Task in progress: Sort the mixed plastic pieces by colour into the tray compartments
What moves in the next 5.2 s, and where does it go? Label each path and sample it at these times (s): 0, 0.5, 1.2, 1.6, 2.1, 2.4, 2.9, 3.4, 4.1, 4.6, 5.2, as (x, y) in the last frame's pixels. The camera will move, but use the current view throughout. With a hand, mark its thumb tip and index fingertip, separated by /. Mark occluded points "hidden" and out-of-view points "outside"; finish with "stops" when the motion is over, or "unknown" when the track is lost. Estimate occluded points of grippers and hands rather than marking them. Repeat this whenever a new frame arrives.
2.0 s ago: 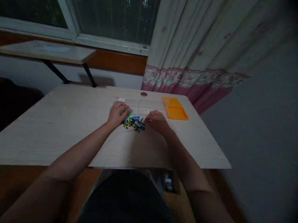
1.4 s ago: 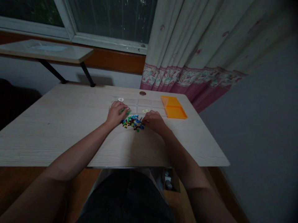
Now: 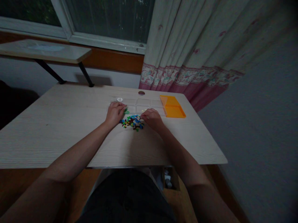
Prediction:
small green plastic piece: (141, 116) (139, 115) (136, 116) (129, 112) hidden hidden hidden hidden hidden hidden hidden
small green plastic piece: hidden hidden hidden hidden hidden (143, 121) (141, 118) (138, 116) (132, 114) (128, 110) hidden
left hand: (126, 108)/(128, 107) (129, 111)/(133, 109) (134, 117)/(135, 116) (130, 111)/(129, 111) (129, 111)/(128, 111) (129, 111)/(128, 111) (126, 108)/(126, 108) (133, 117)/(136, 114) (133, 115)/(132, 114) (129, 110)/(128, 110) (129, 110)/(128, 110)
right hand: (142, 116)/(141, 117) (140, 115)/(139, 115) (137, 116)/(136, 117) (145, 122)/(144, 122) (145, 123)/(143, 123) (145, 121)/(144, 122) (143, 119)/(143, 120) (139, 117)/(139, 118) (138, 122)/(137, 122) (140, 127)/(138, 127) (142, 122)/(140, 123)

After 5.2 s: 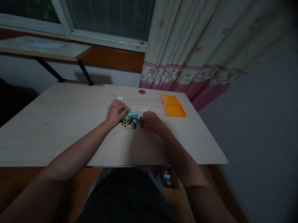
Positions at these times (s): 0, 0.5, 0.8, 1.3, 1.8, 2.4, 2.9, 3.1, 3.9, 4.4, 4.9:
pile of mixed coloured plastic pieces: (133, 121) (133, 121) (133, 121) (133, 121) (133, 121) (133, 121) (133, 121) (133, 121) (133, 121) (129, 120) (125, 120)
small green plastic piece: hidden (140, 118) (139, 117) (139, 115) (136, 114) (128, 109) hidden hidden hidden hidden hidden
small green plastic piece: hidden hidden hidden hidden hidden hidden hidden (140, 116) (136, 115) (126, 106) hidden
left hand: (129, 109)/(128, 109) (128, 108)/(127, 109) (127, 108)/(127, 108) (127, 108)/(130, 106) (135, 116)/(136, 113) (127, 107)/(127, 109) (125, 106)/(126, 107) (125, 106)/(127, 105) (131, 110)/(130, 111) (126, 105)/(124, 107) (126, 106)/(124, 107)
right hand: (142, 121)/(140, 122) (142, 119)/(139, 120) (141, 117)/(140, 118) (140, 114)/(139, 115) (136, 114)/(135, 117) (142, 121)/(141, 121) (142, 118)/(141, 119) (141, 116)/(140, 116) (136, 116)/(136, 117) (137, 122)/(135, 121) (125, 123)/(125, 122)

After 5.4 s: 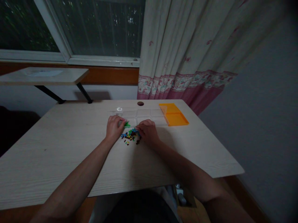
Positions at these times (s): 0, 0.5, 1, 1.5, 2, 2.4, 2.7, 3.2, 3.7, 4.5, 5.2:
small green plastic piece: (136, 128) (138, 126) (137, 127) (129, 123) hidden hidden hidden hidden hidden hidden hidden
left hand: (126, 121)/(124, 122) (127, 122)/(127, 123) (136, 131)/(137, 127) (130, 123)/(129, 124) (125, 121)/(127, 127) (126, 121)/(127, 127) (126, 122)/(128, 127) (126, 122)/(128, 127) (126, 122)/(128, 127) (126, 122)/(126, 121) (132, 127)/(135, 124)
right hand: (136, 129)/(136, 129) (140, 126)/(139, 127) (138, 129)/(136, 130) (139, 128)/(137, 128) (140, 132)/(136, 129) (140, 135)/(138, 134) (141, 135)/(138, 133) (142, 132)/(141, 131) (143, 133)/(142, 132) (144, 127)/(142, 125) (143, 128)/(139, 126)

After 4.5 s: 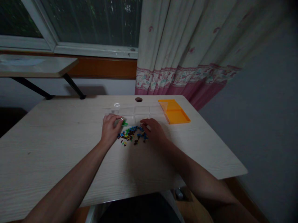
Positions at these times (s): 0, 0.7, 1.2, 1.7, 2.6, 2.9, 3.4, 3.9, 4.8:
small green plastic piece: (141, 122) (138, 123) (134, 127) (135, 128) (122, 119) hidden hidden hidden hidden
left hand: (122, 120)/(122, 119) (129, 126)/(132, 122) (135, 131)/(135, 128) (133, 129)/(133, 128) (121, 119)/(123, 122) (120, 118)/(120, 122) (121, 118)/(122, 123) (133, 130)/(134, 127) (133, 131)/(132, 130)
right hand: (143, 125)/(140, 123) (141, 127)/(137, 125) (136, 128)/(136, 131) (137, 127)/(134, 131) (136, 134)/(134, 133) (136, 133)/(135, 133) (134, 140)/(133, 139) (138, 128)/(137, 129) (137, 129)/(136, 130)

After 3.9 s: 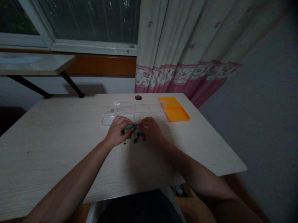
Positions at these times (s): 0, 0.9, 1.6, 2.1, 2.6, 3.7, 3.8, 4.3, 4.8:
small green plastic piece: (136, 126) (133, 126) (121, 117) hidden hidden hidden hidden hidden hidden
small green plastic piece: hidden hidden hidden hidden hidden hidden (129, 124) (127, 121) (119, 117)
left hand: (133, 128)/(134, 125) (133, 129)/(132, 128) (121, 117)/(119, 121) (128, 127)/(125, 128) (129, 129)/(126, 130) (129, 126)/(126, 127) (129, 125)/(126, 126) (127, 121)/(126, 123) (119, 117)/(119, 118)
right hand: (138, 126)/(137, 127) (137, 127)/(135, 128) (139, 132)/(132, 126) (137, 133)/(131, 130) (136, 134)/(132, 131) (139, 130)/(137, 128) (138, 130)/(135, 128) (136, 132)/(134, 131) (137, 132)/(135, 132)

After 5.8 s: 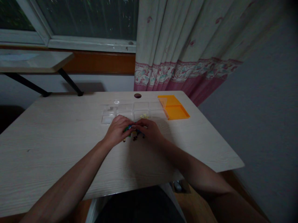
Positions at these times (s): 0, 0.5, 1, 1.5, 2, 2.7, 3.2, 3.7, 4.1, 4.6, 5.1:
small green plastic piece: (132, 125) (132, 122) (122, 117) hidden hidden hidden hidden hidden hidden hidden hidden
small green plastic piece: hidden hidden hidden hidden hidden hidden hidden (137, 123) (134, 125) (127, 118) (121, 115)
left hand: (135, 129)/(135, 125) (130, 124)/(132, 122) (121, 116)/(121, 117) (122, 117)/(122, 118) (122, 117)/(122, 117) (123, 117)/(122, 118) (121, 116)/(122, 113) (126, 120)/(129, 116) (134, 128)/(134, 124) (126, 120)/(127, 119) (121, 116)/(121, 115)
right hand: (134, 126)/(134, 127) (135, 125)/(132, 125) (136, 140)/(136, 139) (138, 134)/(135, 133) (140, 130)/(139, 130) (139, 131)/(139, 131) (138, 129)/(137, 130) (137, 124)/(136, 125) (135, 124)/(134, 126) (137, 128)/(136, 128) (140, 133)/(139, 134)

